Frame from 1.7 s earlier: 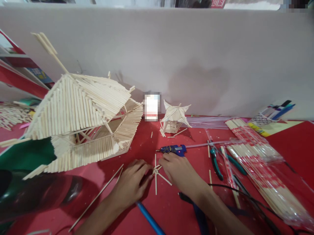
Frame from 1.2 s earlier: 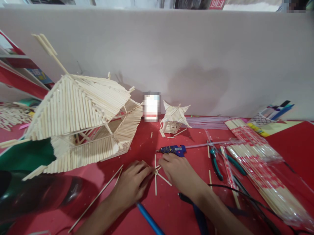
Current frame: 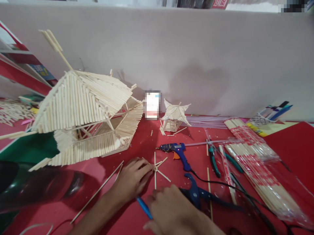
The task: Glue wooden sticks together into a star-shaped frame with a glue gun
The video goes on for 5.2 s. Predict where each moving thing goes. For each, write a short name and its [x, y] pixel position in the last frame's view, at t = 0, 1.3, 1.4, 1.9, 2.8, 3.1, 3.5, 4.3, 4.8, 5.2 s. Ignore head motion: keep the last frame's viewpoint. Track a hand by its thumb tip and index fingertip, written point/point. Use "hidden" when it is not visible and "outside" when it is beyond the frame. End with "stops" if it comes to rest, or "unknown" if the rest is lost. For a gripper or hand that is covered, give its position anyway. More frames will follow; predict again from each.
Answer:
blue marker pen: [148, 212] [148, 216] [147, 218] [166, 185] [161, 165] [161, 165] [161, 165] [163, 172] [174, 156] [167, 156]
blue pen cap: [140, 201] [144, 218] [141, 220] [142, 207] stops
right hand: [145, 226]/[153, 209] [146, 221]/[156, 215] [144, 226]/[153, 213] [169, 188]/[167, 189] [162, 166]/[157, 167] [161, 166]/[157, 168] [162, 166]/[157, 167] [160, 161]/[157, 157] [160, 158]/[159, 161] [159, 160]/[157, 162]

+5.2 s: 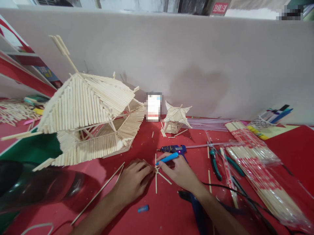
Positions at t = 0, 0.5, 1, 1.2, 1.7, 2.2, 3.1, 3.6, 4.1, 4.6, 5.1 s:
blue marker pen: [169, 158] [168, 158] [167, 159] [167, 159] [167, 159] [167, 159] [179, 152] [178, 158] [174, 176] [175, 179] [171, 179]
blue pen cap: [143, 209] [143, 209] [143, 209] [143, 209] [143, 209] [143, 209] [143, 194] [143, 186] [146, 191] [149, 189] [155, 202]
left hand: [152, 172]/[154, 172] [152, 173]/[154, 172] [151, 173]/[154, 173] [152, 173]/[154, 173] [152, 173]/[154, 173] [151, 173]/[154, 172] [144, 208]/[147, 204] [141, 190]/[142, 190] [147, 193]/[150, 187] [149, 195]/[151, 189] [152, 200]/[153, 197]
right hand: [160, 162]/[158, 164] [161, 163]/[159, 166] [162, 164]/[159, 167] [162, 163]/[159, 167] [162, 163]/[159, 166] [162, 164]/[159, 168] [170, 155]/[168, 156] [168, 167]/[164, 166] [174, 198]/[168, 184] [172, 206]/[169, 189] [167, 210]/[159, 194]

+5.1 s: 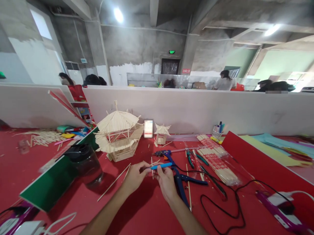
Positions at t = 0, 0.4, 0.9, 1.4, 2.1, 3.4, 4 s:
blue marker pen: [162, 166] [160, 162] [135, 162] [132, 164] [126, 167] stops
left hand: [151, 169]/[152, 171] [147, 162]/[148, 165] [126, 166]/[128, 165] [152, 160]/[152, 161] [157, 161]/[156, 158] [151, 157]/[148, 161] [150, 157]/[151, 157]
right hand: [158, 165]/[155, 166] [154, 164]/[151, 163] [173, 157]/[172, 158] [175, 159]/[173, 161] [179, 160]/[175, 160] [176, 186]/[181, 174] [180, 181]/[179, 172]

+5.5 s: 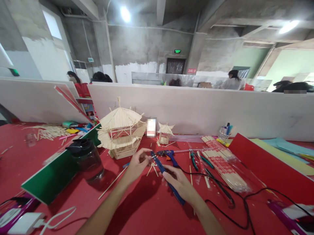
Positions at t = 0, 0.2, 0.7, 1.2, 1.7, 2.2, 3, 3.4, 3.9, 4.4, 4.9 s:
dark blue cutter: [166, 174] [165, 174] [165, 173] [164, 171] [162, 173] [160, 171] [158, 169] [158, 169] [155, 175] stops
left hand: [152, 156]/[152, 152] [152, 157]/[152, 152] [152, 157]/[151, 152] [151, 160]/[154, 152] [148, 169]/[156, 165] [148, 169]/[156, 167] [152, 168]/[155, 167] [152, 169]/[155, 167] [149, 173]/[150, 170] [145, 170]/[148, 170] [144, 169]/[146, 171]
right hand: [162, 171]/[158, 170] [162, 171]/[157, 168] [162, 171]/[158, 168] [165, 173]/[160, 165] [165, 175]/[159, 169] [163, 171]/[164, 175] [161, 169]/[163, 175] [161, 168]/[163, 174] [156, 173]/[160, 177] [154, 174]/[159, 175] [154, 176]/[160, 172]

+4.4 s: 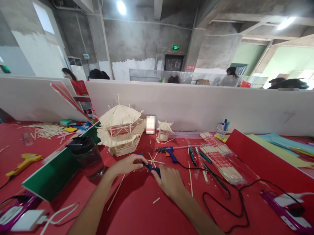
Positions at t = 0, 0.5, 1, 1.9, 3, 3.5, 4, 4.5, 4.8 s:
dark blue cutter: [155, 170] [157, 170] [155, 184] [163, 189] [164, 187] stops
blue glue gun: [167, 150] [167, 150] [167, 150] [167, 150] [169, 147] [162, 142] [166, 141] stops
left hand: [145, 167]/[148, 166] [144, 166]/[147, 167] [139, 155]/[142, 156] [143, 161]/[146, 162] [144, 160]/[146, 162] [145, 160]/[146, 163] [148, 160]/[148, 164] [148, 165]/[152, 165] [144, 167]/[152, 164]
right hand: [154, 171]/[159, 171] [154, 172]/[160, 168] [153, 189]/[158, 178] [160, 192]/[163, 182] [172, 150]/[173, 154] [169, 150]/[165, 148] [168, 150]/[165, 150] [163, 150]/[163, 152] [165, 148]/[165, 151]

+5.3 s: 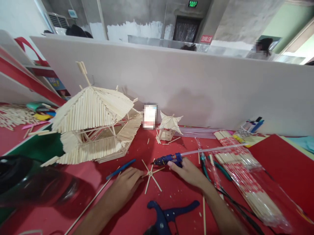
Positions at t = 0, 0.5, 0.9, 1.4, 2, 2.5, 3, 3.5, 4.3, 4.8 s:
blue glue gun: [171, 160] [168, 162] [167, 162] [168, 162] [168, 162] [168, 162] [170, 163] [172, 159] [166, 154] [167, 153]
left hand: [142, 178]/[146, 178] [143, 178]/[146, 179] [143, 178]/[146, 179] [144, 178]/[146, 179] [143, 178]/[146, 179] [143, 178]/[146, 178] [143, 177]/[146, 179] [142, 178]/[146, 179] [141, 174]/[142, 177] [143, 166]/[146, 168]
right hand: [168, 162]/[169, 169] [165, 164]/[168, 171] [165, 164]/[169, 171] [165, 164]/[169, 172] [166, 163]/[172, 171] [166, 163]/[173, 172] [168, 164]/[174, 171] [175, 171]/[176, 168] [171, 163]/[173, 159] [164, 169]/[163, 163]

